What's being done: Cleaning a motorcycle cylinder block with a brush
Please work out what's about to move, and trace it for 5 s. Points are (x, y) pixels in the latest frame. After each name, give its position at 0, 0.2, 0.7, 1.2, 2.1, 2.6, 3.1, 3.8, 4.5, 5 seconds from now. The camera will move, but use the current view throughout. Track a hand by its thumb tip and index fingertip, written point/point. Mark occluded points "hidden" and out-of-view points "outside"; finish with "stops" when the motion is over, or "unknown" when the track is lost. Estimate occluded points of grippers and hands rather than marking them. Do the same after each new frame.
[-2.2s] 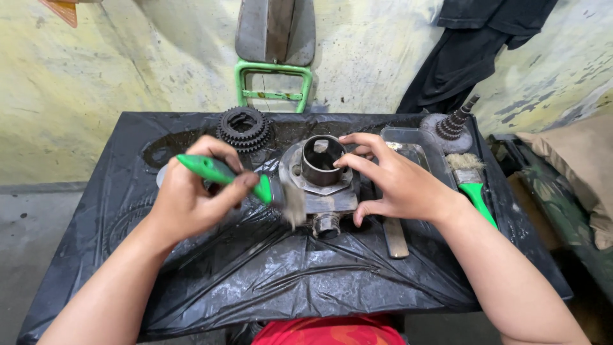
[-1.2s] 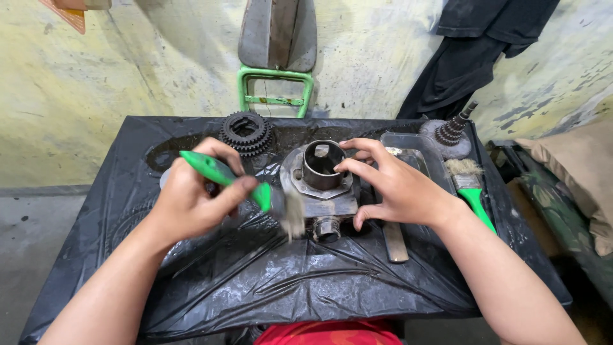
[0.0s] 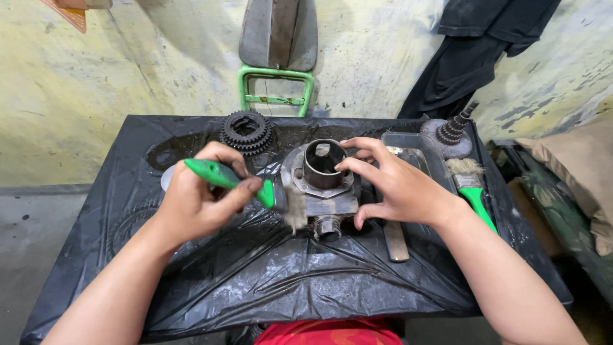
green-handled paintbrush: (249, 187) (244, 170) (247, 187) (246, 182) (243, 174) (251, 195) (244, 176) (264, 194) (268, 212) (262, 193)
left hand: (257, 183)/(244, 172) (250, 169)/(236, 159) (255, 184)/(243, 173) (253, 176)/(240, 167) (250, 172)/(236, 164) (258, 191)/(246, 181) (250, 172)/(235, 162) (271, 201)/(255, 184) (278, 219)/(260, 206) (268, 191)/(251, 184)
right hand: (351, 226)/(340, 168) (352, 226)/(340, 167) (351, 225)/(340, 168) (350, 226)/(339, 168) (350, 226)/(339, 168) (351, 225)/(339, 168) (351, 201)/(344, 164) (346, 229)/(338, 171) (332, 235)/(339, 176) (359, 209)/(345, 166)

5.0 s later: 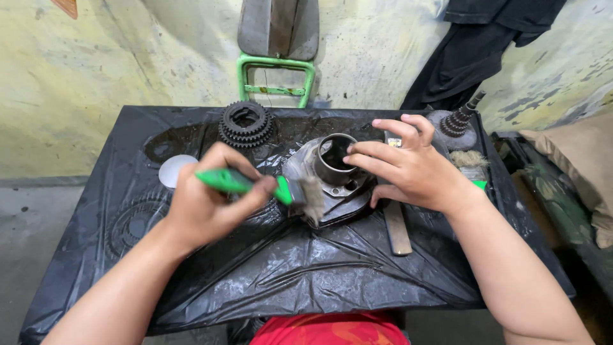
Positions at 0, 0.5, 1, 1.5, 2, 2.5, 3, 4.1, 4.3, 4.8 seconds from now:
green-handled paintbrush: (263, 186) (253, 173) (257, 189) (267, 204) (251, 186) (248, 173) (267, 205) (266, 204) (280, 224) (273, 212)
left hand: (269, 185)/(253, 177) (262, 168)/(241, 165) (266, 185)/(247, 180) (285, 209)/(264, 210) (263, 179)/(240, 180) (257, 164)/(237, 165) (284, 204)/(268, 200) (288, 204)/(270, 202) (297, 228)/(280, 228) (290, 219)/(272, 211)
right hand: (363, 202)/(349, 159) (357, 223)/(349, 168) (373, 201)/(350, 163) (353, 226)/(351, 176) (356, 228)/(352, 173) (336, 234)/(343, 174) (359, 225)/(356, 172) stops

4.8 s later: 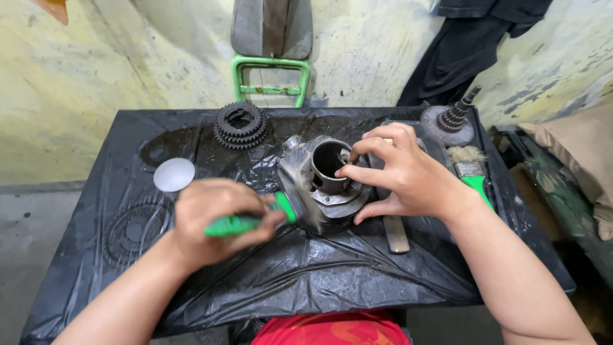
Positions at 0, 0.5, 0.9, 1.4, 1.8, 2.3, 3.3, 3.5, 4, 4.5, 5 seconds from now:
green-handled paintbrush: (264, 214) (257, 186) (251, 188) (265, 212) (250, 193) (250, 192) (243, 170) (238, 158) (257, 184) (244, 166) (249, 183)
left hand: (283, 221)/(263, 213) (269, 191)/(250, 181) (265, 189)/(242, 185) (282, 216)/(263, 215) (264, 196)/(246, 189) (260, 185)/(244, 184) (249, 161)/(233, 163) (243, 150)/(227, 153) (264, 187)/(250, 177) (253, 166)/(236, 162) (256, 174)/(238, 182)
right hand: (353, 225)/(345, 172) (353, 226)/(344, 173) (352, 225)/(343, 173) (352, 225)/(342, 172) (318, 231)/(335, 177) (328, 216)/(332, 174) (338, 219)/(338, 160) (328, 218)/(337, 161) (346, 214)/(344, 164) (348, 214)/(347, 165) (331, 218)/(332, 167)

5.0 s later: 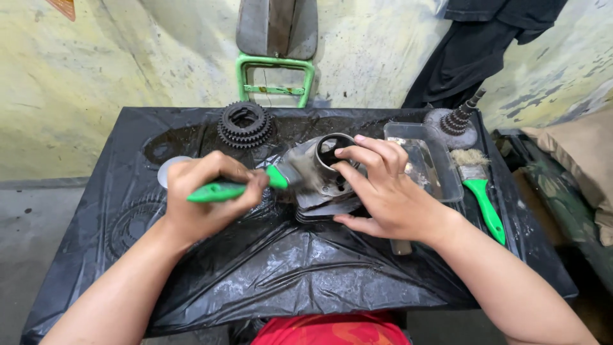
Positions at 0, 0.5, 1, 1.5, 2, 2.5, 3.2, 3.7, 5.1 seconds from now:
green-handled paintbrush: (255, 182) (260, 197) (253, 172) (259, 182) (249, 178) (249, 186) (250, 175) (260, 194) (251, 179)
left hand: (262, 174)/(244, 181) (274, 198)/(253, 198) (260, 166)/(243, 168) (267, 178)/(249, 180) (259, 172)/(240, 171) (259, 180)/(242, 180) (257, 167)/(237, 173) (273, 194)/(253, 190) (261, 171)/(241, 174)
right hand: (335, 219)/(337, 168) (353, 208)/(341, 164) (362, 184)/(349, 158) (303, 218)/(333, 159) (331, 221)/(337, 165) (356, 208)/(343, 159) (332, 230)/(335, 165) (352, 203)/(348, 157) (357, 205)/(353, 163)

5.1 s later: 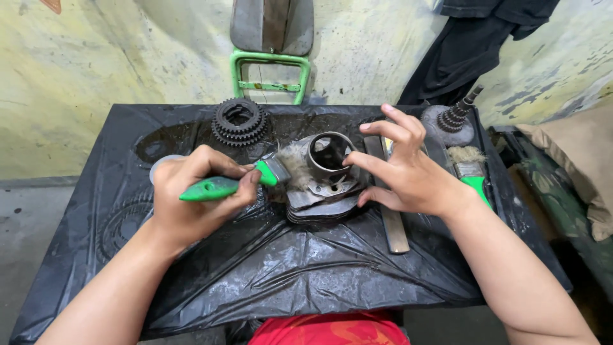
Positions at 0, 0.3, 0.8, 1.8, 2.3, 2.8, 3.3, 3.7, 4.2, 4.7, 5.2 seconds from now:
green-handled paintbrush: (245, 179) (249, 187) (245, 180) (246, 180) (246, 185) (247, 181) (246, 190) (240, 183) (241, 185) (238, 187) (243, 198)
left hand: (255, 171)/(236, 174) (259, 180)/(239, 181) (258, 177)/(238, 177) (261, 179)/(240, 168) (260, 185)/(243, 177) (262, 181)/(245, 172) (261, 187)/(241, 181) (258, 180)/(235, 176) (261, 183)/(238, 181) (257, 186)/(231, 180) (264, 201)/(240, 195)
right hand: (354, 204)/(350, 162) (347, 211)/(347, 168) (325, 217)/(332, 165) (345, 200)/(342, 165) (349, 204)/(341, 158) (334, 222)/(340, 173) (349, 211)/(343, 164) (344, 219)/(341, 171) (317, 224)/(328, 175) (346, 198)/(336, 161) (346, 198)/(336, 162)

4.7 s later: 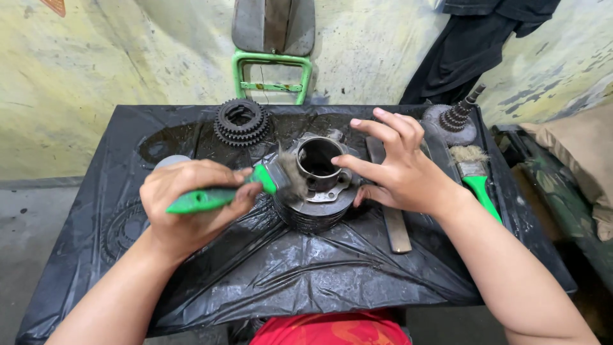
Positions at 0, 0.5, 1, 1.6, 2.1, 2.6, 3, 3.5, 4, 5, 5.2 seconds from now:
green-handled paintbrush: (239, 188) (245, 198) (244, 193) (250, 201) (253, 201) (254, 205) (244, 191) (238, 181) (248, 204) (237, 191) (250, 212)
left hand: (259, 187)/(233, 181) (265, 201)/(242, 195) (266, 197)/(245, 190) (271, 206)/(252, 199) (276, 207)/(257, 198) (277, 214)/(259, 201) (268, 201)/(244, 184) (246, 170)/(224, 178) (265, 199)/(244, 200) (253, 185)/(232, 188) (269, 210)/(246, 207)

